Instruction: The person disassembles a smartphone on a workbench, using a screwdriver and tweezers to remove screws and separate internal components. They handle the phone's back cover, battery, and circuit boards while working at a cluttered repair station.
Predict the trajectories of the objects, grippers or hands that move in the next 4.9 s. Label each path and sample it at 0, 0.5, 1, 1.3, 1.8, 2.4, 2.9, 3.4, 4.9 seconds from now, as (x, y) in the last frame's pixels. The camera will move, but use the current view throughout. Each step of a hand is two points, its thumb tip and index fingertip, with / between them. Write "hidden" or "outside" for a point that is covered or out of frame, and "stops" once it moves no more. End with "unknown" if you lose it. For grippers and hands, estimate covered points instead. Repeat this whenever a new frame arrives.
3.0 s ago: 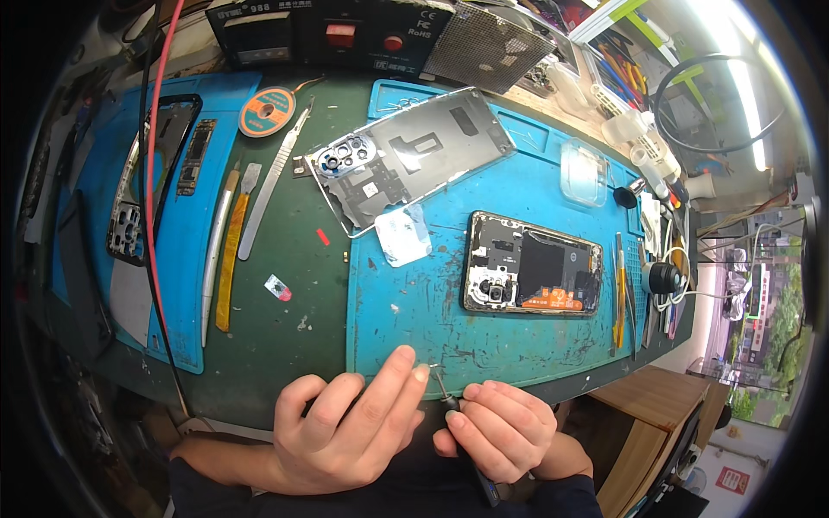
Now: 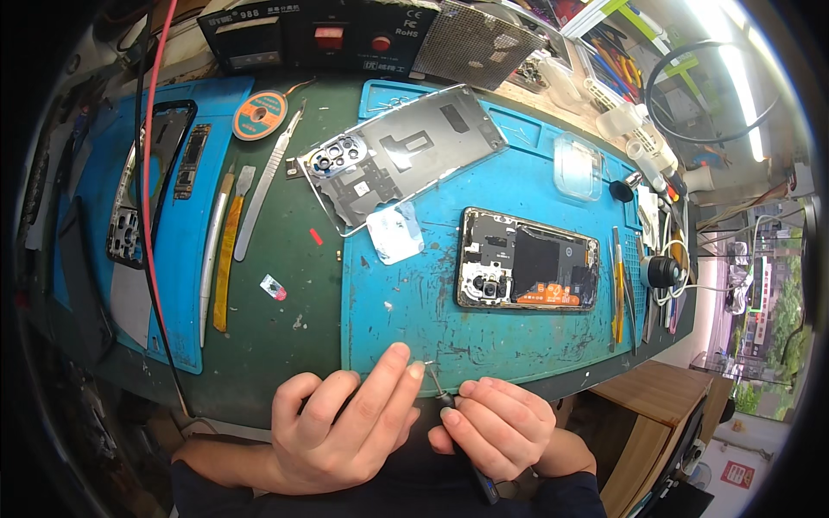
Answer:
black electric screwdriver: (466, 448) (468, 449) (468, 448) (469, 448) (468, 448) (467, 449) (473, 451) (541, 445) (251, 340)
right hand: (426, 427)/(449, 411) (426, 426)/(448, 411) (426, 426)/(448, 411) (425, 427)/(447, 411) (425, 427)/(447, 411) (425, 427)/(447, 411) (424, 430)/(451, 412) (467, 408)/(511, 374) (534, 306)/(529, 288)

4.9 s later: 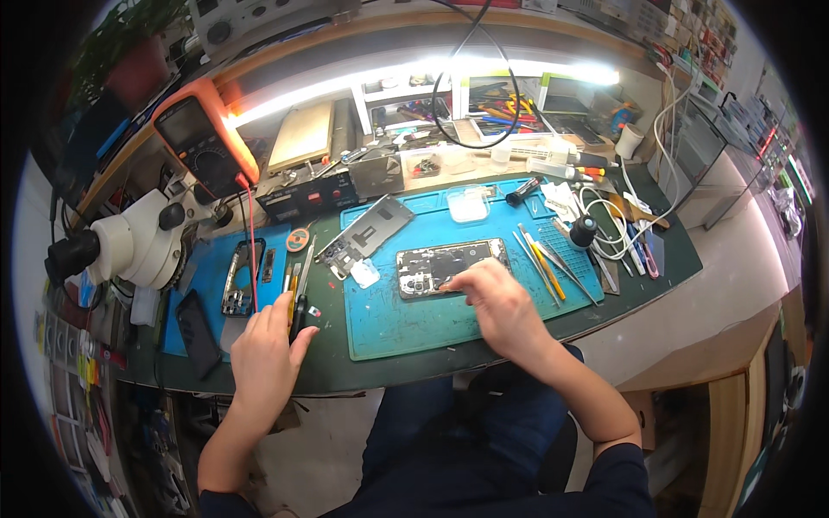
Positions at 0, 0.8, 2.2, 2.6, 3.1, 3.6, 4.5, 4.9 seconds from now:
opened smartphone with exposed battery: (451, 268) (462, 264) (437, 248) (438, 248) (437, 245) (440, 235) stops
left hand: (312, 333)/(290, 299) (416, 291)/(432, 247) (431, 254)/(407, 201) (431, 251)/(406, 199) (426, 249)/(401, 196) (416, 249)/(437, 221) (399, 247)/(427, 218) (404, 251)/(427, 220)
right hand: (474, 298)/(455, 283) (507, 267)/(499, 263) (466, 241)/(446, 222) (472, 238)/(453, 228) (483, 239)/(452, 228) (473, 229)/(455, 220) (466, 226)/(449, 210) (466, 226)/(446, 210)

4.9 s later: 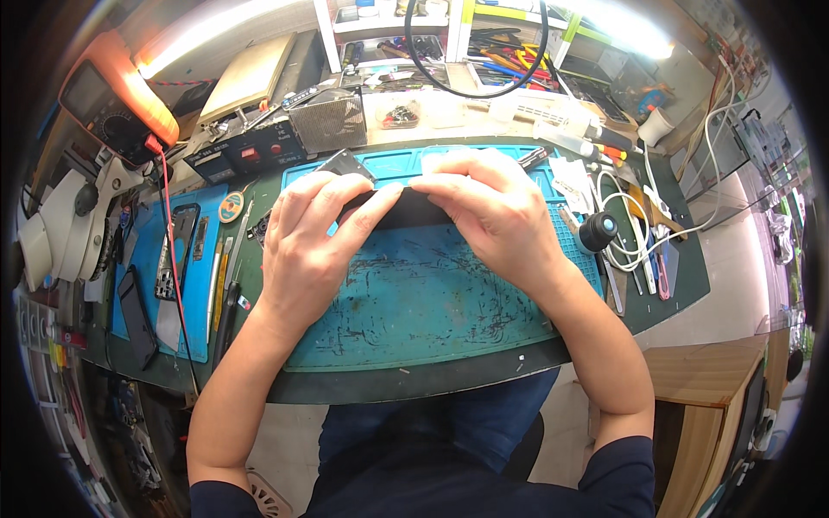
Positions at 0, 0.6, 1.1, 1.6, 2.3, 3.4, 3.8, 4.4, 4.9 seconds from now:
opened smartphone with exposed battery: (408, 208) (408, 208) (407, 208) (408, 207) (408, 208) (413, 238) (414, 236) (414, 239) (421, 246)
left hand: (355, 230)/(388, 190) (351, 224)/(387, 190) (356, 228)/(387, 189) (358, 227)/(387, 189) (358, 228)/(387, 189) (380, 257)/(341, 168) (383, 254)/(340, 167) (380, 260)/(344, 172) (380, 288)/(377, 200)
right hand: (442, 202)/(416, 180) (442, 202)/(415, 180) (446, 202)/(415, 181) (439, 201)/(422, 179) (433, 206)/(424, 182) (447, 258)/(433, 249) (452, 254)/(437, 248) (443, 260)/(442, 249) (470, 256)/(458, 203)

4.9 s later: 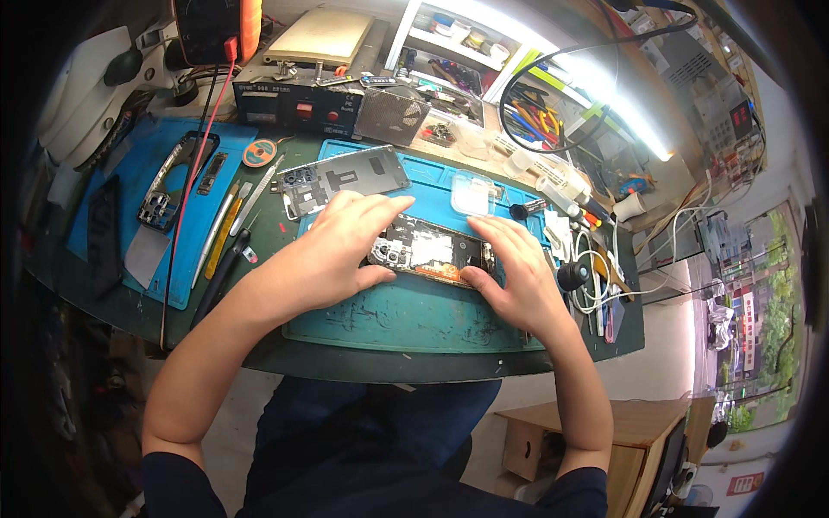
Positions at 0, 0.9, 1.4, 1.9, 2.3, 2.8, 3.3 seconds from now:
opened smartphone with exposed battery: (434, 250) (451, 236) (447, 223) (445, 217) (444, 218) (435, 211) (417, 195)
left hand: (385, 278)/(411, 198) (379, 213)/(382, 154) (420, 260)/(424, 261) (415, 244)/(419, 247) (413, 247)/(416, 249) (395, 251)/(407, 240) (363, 220)/(403, 209)
right hand: (468, 270)/(473, 223) (485, 252)/(479, 207) (471, 245)/(474, 205) (467, 242)/(476, 205) (466, 244)/(475, 206) (463, 250)/(473, 201) (431, 246)/(456, 197)

